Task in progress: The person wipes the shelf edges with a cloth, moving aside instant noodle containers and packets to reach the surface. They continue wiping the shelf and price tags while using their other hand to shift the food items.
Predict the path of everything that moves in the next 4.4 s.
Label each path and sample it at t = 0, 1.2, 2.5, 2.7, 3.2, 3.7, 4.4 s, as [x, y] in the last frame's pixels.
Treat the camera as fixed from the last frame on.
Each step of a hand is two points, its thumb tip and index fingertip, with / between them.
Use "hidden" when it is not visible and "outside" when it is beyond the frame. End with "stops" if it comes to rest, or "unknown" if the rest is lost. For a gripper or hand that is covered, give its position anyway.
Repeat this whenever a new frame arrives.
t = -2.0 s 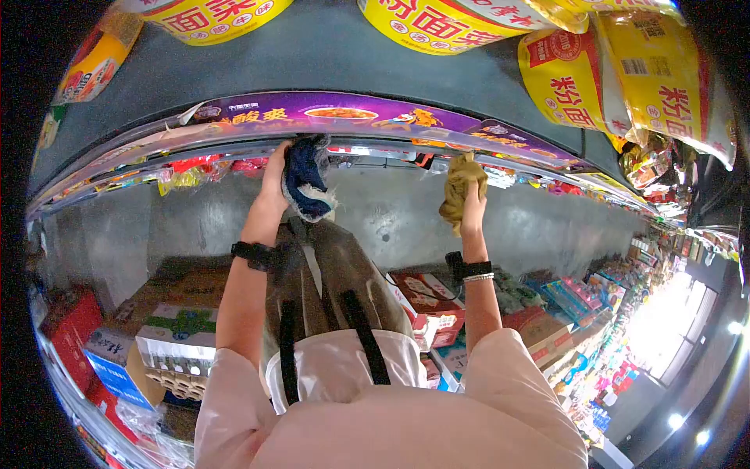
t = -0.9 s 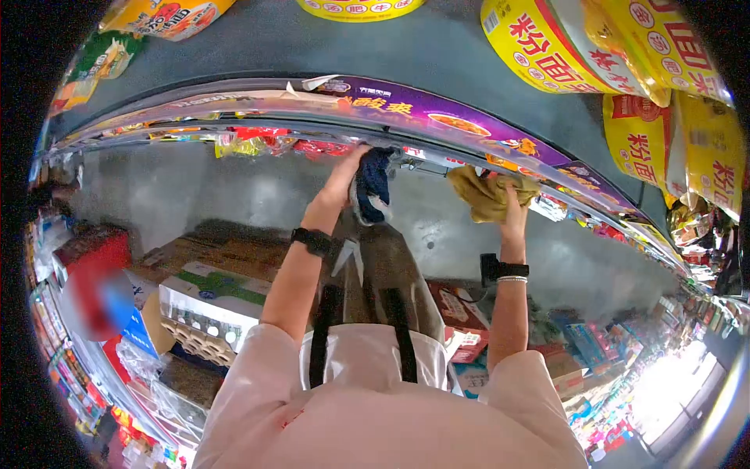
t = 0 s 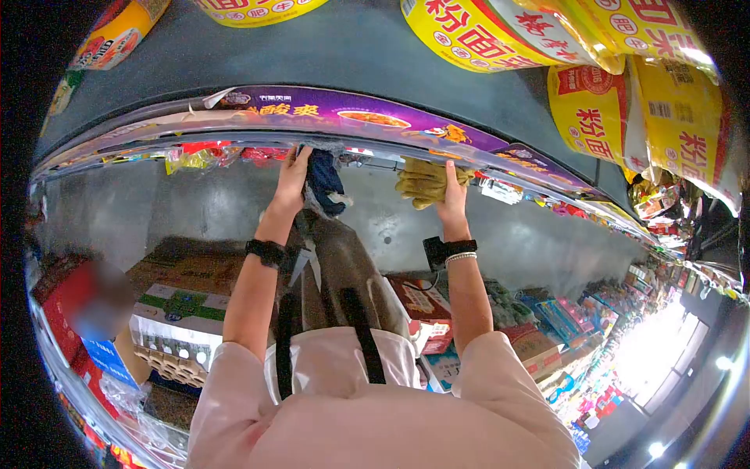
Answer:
mustard yellow cloth: [429, 182] [457, 176] [461, 182] [456, 183] [419, 177] [467, 182] [380, 172]
left hand: [305, 145]/[302, 145] [308, 144]/[311, 145] [309, 148]/[314, 149] [312, 149]/[317, 149] [320, 146]/[322, 139] [315, 145]/[308, 145] [320, 141]/[318, 139]
right hand: [449, 164]/[447, 158] [447, 172]/[451, 167] [482, 175]/[481, 167] [468, 166]/[467, 164] [446, 157]/[443, 153] [485, 167]/[489, 167] [416, 144]/[410, 151]

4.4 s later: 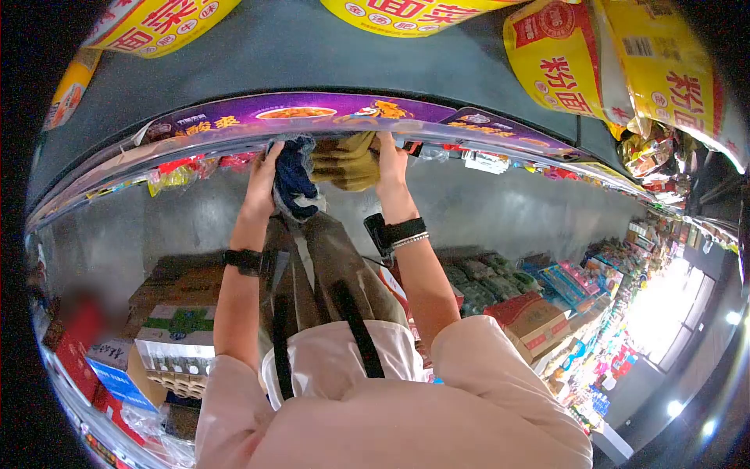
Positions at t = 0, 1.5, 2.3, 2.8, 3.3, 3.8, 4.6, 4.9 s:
dark blue cloth with gray edge: [296, 177] [296, 178] [266, 243] [235, 269] [231, 259] [221, 267] [233, 269] [232, 273]
mustard yellow cloth: [349, 161] [425, 170] [412, 165] [356, 172] [308, 170] [312, 164] [306, 174] [313, 179]
left hand: [280, 141]/[281, 138] [279, 141]/[284, 141] [248, 207]/[253, 205] [214, 249]/[214, 245] [212, 242]/[213, 237] [200, 247]/[203, 244] [212, 250]/[213, 245] [212, 252]/[212, 249]
right hand: [381, 127]/[378, 134] [459, 157]/[440, 145] [448, 145]/[421, 136] [373, 148]/[359, 145] [318, 139]/[310, 141] [326, 133]/[313, 134] [318, 139]/[307, 142] [325, 153]/[322, 153]

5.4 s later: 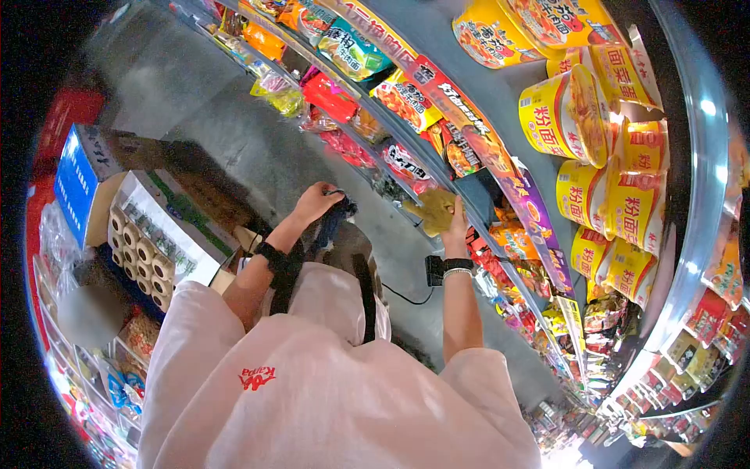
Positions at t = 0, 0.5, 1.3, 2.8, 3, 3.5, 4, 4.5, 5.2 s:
dark blue cloth with gray edge: [334, 220] [320, 216] [414, 269] [545, 267] [542, 264] [543, 263] [536, 257] [537, 260] [454, 278]
mustard yellow cloth: [435, 211] [432, 217] [460, 257] [556, 296] [549, 271] [557, 290] [537, 291] [532, 285] [489, 301]
left hand: [342, 196]/[333, 191] [323, 189]/[315, 183] [437, 251]/[439, 240] [564, 259]/[563, 249] [564, 256]/[561, 246] [562, 254]/[558, 244] [556, 247]/[551, 238] [558, 248]/[554, 239] [470, 259]/[467, 247]
right hand: [459, 197]/[457, 200] [458, 201]/[450, 199] [477, 274]/[465, 264] [548, 291]/[554, 295] [540, 261]/[543, 269] [560, 284]/[553, 287] [556, 280]/[551, 277] [541, 277]/[536, 276] [500, 290]/[493, 288]

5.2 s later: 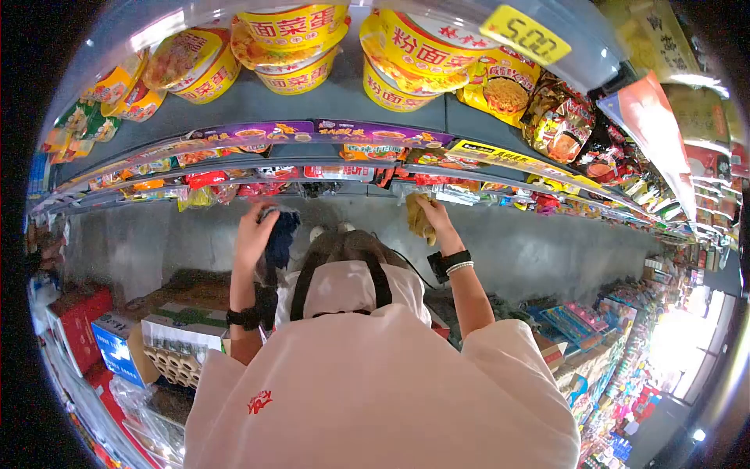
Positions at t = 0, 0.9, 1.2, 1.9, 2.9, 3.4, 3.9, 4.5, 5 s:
dark blue cloth with gray edge: [280, 238] [396, 224] [415, 200] [419, 189] [411, 191] [411, 191] [416, 190] [413, 190] [406, 190]
mustard yellow cloth: [420, 217] [425, 189] [431, 186] [442, 188] [494, 191] [482, 194] [503, 195] [504, 192] [482, 188]
left hand: [275, 212]/[273, 204] [396, 195]/[395, 197] [413, 167]/[407, 174] [412, 164]/[406, 166] [410, 164]/[403, 164] [413, 164]/[403, 163] [419, 164]/[407, 162] [418, 164]/[403, 162] [412, 164]/[395, 164]
right hand: [418, 197]/[418, 200] [429, 162]/[418, 169] [433, 161]/[420, 169] [448, 164]/[436, 167] [500, 170]/[492, 178] [494, 172]/[489, 177] [514, 171]/[507, 179] [510, 173]/[508, 180] [494, 171]/[487, 182]

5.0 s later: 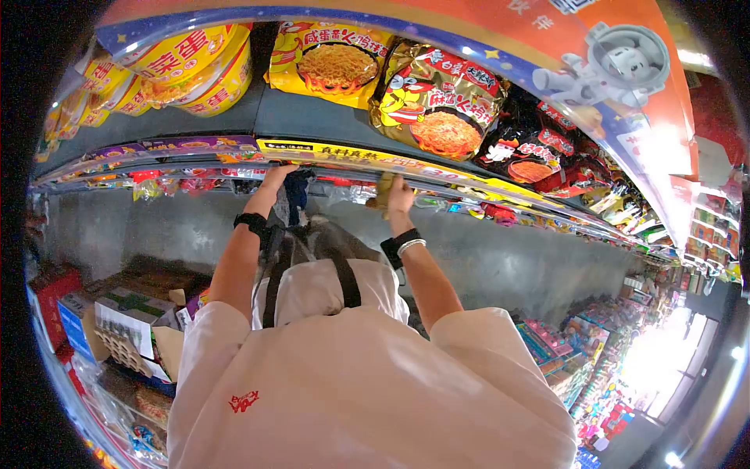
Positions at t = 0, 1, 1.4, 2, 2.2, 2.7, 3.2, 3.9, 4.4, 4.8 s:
mustard yellow cloth: [384, 192] [347, 207] [345, 200] [312, 180] [310, 179] [351, 191] [349, 186] [420, 196] [415, 198] [448, 201]
left hand: [297, 165]/[290, 164] [308, 169]/[299, 176] [305, 172]/[304, 174] [301, 171]/[304, 168] [302, 176]/[304, 171] [305, 172]/[305, 170] [307, 173]/[299, 175] [303, 172]/[302, 174] [303, 175]/[300, 171] [301, 169]/[288, 169]
right hand: [399, 172]/[396, 185] [349, 201]/[354, 183] [352, 183]/[349, 183] [307, 189]/[316, 183] [305, 189]/[314, 177] [348, 195]/[357, 181] [343, 194]/[353, 181] [409, 205]/[421, 196] [411, 206]/[421, 192] [442, 208]/[455, 198]

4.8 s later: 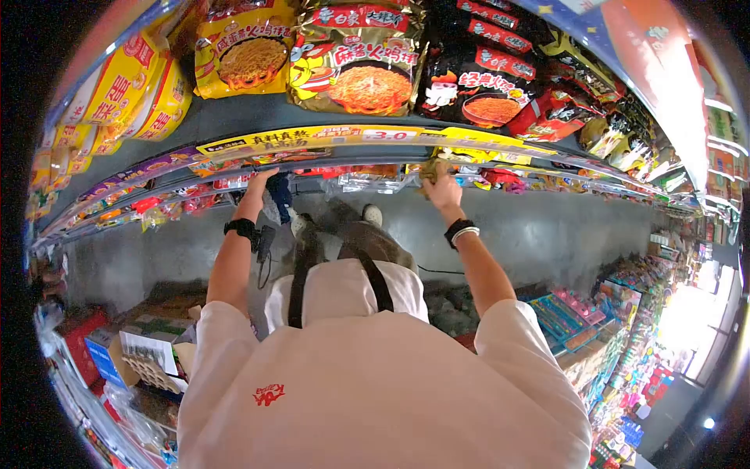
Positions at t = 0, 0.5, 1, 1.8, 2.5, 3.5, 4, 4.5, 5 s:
dark blue cloth with gray edge: [279, 195] [282, 196] [269, 200] [255, 205] [267, 198] stops
mustard yellow cloth: [431, 171] [348, 172] [287, 176] [268, 194] [308, 207] [268, 174] [294, 185] [298, 175] [315, 176]
left hand: [277, 168]/[268, 171] [279, 173]/[274, 174] [262, 171]/[262, 176] [249, 174]/[256, 177] [263, 169]/[267, 178] stops
right hand: [426, 179]/[438, 167] [343, 183]/[352, 165] [280, 192]/[290, 174] [272, 187]/[274, 171] [314, 204]/[318, 194] [268, 188]/[274, 173] [293, 188]/[295, 173] [289, 190]/[295, 171] [308, 192]/[310, 168]

